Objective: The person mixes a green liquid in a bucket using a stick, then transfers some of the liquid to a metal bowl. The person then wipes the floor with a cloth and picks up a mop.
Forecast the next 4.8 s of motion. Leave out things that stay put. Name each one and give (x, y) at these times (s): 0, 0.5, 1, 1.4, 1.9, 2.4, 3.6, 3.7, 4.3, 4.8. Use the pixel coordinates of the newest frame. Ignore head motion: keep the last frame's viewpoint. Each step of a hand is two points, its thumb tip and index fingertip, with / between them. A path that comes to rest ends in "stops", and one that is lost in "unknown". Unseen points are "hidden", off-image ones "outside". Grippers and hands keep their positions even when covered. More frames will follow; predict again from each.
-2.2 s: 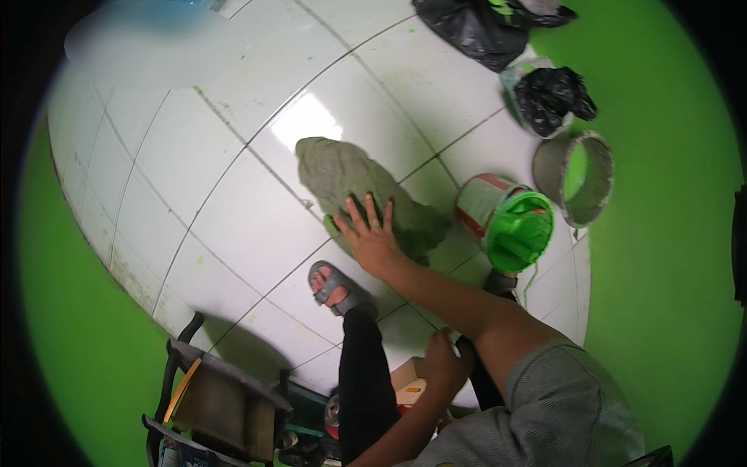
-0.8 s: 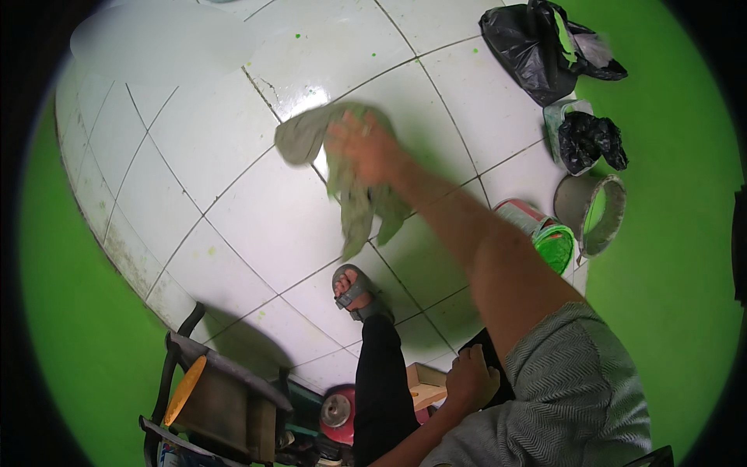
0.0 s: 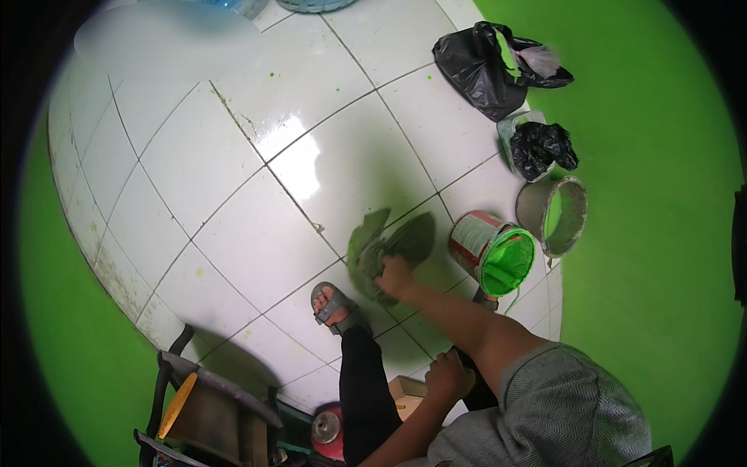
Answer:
gray-green cloth: (388, 251) (421, 298) (462, 333) (391, 372) (283, 417) (289, 447) hidden hidden (440, 431) (416, 436)
left hand: (468, 370)/(453, 356) (462, 352)/(449, 337) (417, 333)/(435, 317) (378, 352)/(381, 345) (299, 401)/(269, 383) (318, 445)/(274, 431) outside/(466, 437) outside/(483, 439) (488, 413)/(466, 395) (444, 423)/(423, 409)
right hand: (381, 278)/(386, 261) (430, 318)/(439, 293) (456, 359)/(455, 346) (406, 395)/(405, 380) (491, 403)/(493, 391) (580, 435)/(582, 422) unknown

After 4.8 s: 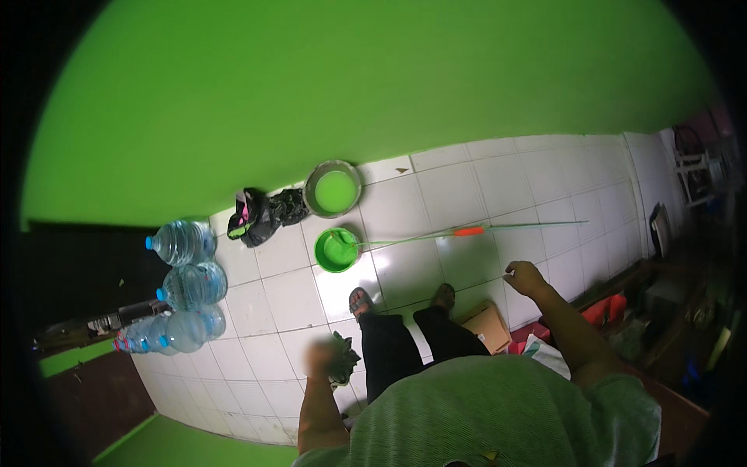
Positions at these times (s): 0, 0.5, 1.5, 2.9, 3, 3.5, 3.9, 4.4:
gray-green cloth: (341, 358) (341, 335) (339, 330) (334, 320) (334, 321) (329, 307) (328, 296) (336, 290)
left hand: (336, 344)/(327, 345) (339, 326)/(333, 327) (335, 319)/(333, 323) (327, 309)/(326, 310) (328, 310)/(327, 311) (324, 299)/(313, 291) (330, 288)/(316, 269) (340, 279)/(330, 271)
right hand: (505, 279)/(509, 274) (382, 293)/(387, 289) (347, 269)/(345, 271) (336, 218)/(346, 229) (334, 219)/(344, 228) (334, 237)/(339, 228) (351, 255)/(346, 248) (358, 264)/(352, 248)

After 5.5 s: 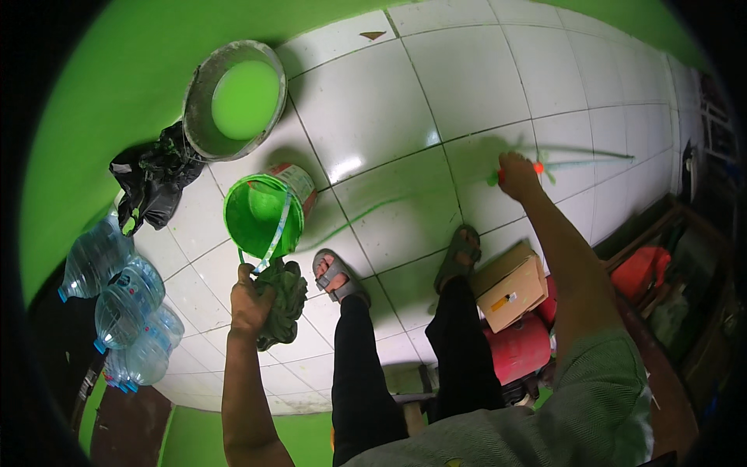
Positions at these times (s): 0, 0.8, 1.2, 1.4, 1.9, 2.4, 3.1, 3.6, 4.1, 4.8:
gray-green cloth: (282, 304) (275, 309) (287, 316) (313, 321) (357, 363) (429, 367) (566, 287) (666, 185) (715, 205) (717, 157)
green paint bucket: (268, 210) (268, 212) (281, 223) (293, 232) (354, 269) (417, 259) (667, 159) (656, 122) (710, 175) (713, 157)
long roller pole with orange grip: (523, 173) (523, 228) (512, 299) (501, 329) (542, 377) (714, 345) hidden hidden hidden hidden
left hand: (271, 286)/(255, 270) (266, 291)/(251, 273) (284, 295)/(273, 284) (305, 299)/(293, 290) (356, 341)/(338, 328) (432, 348)/(405, 322) (710, 295)/(670, 232) (693, 171)/(657, 124) (726, 199)/(713, 179) (722, 166)/(716, 161)
right hand: (501, 174)/(501, 165) (499, 232)/(499, 227) (476, 299)/(487, 287) (471, 331)/(485, 316) (509, 390)/(517, 374) (684, 369)/(691, 335) unknown

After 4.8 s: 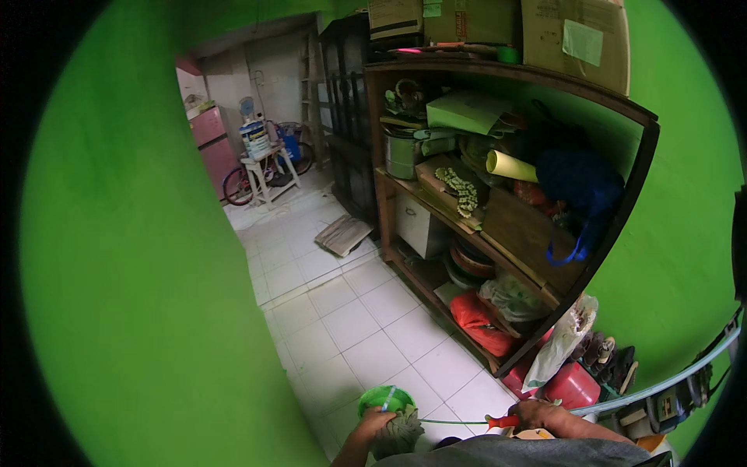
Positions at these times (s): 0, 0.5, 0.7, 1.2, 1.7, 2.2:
gray-green cloth: (399, 433) (365, 365) (351, 338) (315, 292) (301, 252) (286, 234)
green paint bucket: (386, 405) (357, 333) (346, 309) (317, 270) (304, 235) (292, 221)
long roller pole with orange grip: (514, 420) (472, 344) (444, 314) (390, 275) (362, 234) (326, 219)
left hand: (394, 413)/(393, 415) (363, 345)/(361, 347) (349, 319)/(350, 321) (321, 276)/(321, 280) (304, 242)/(305, 244) (291, 224)/(292, 228)
right hand: (513, 434)/(510, 422) (466, 351)/(471, 343) (441, 322)/(446, 317) (384, 279)/(395, 277) (356, 237)/(366, 237) (320, 220)/(329, 223)

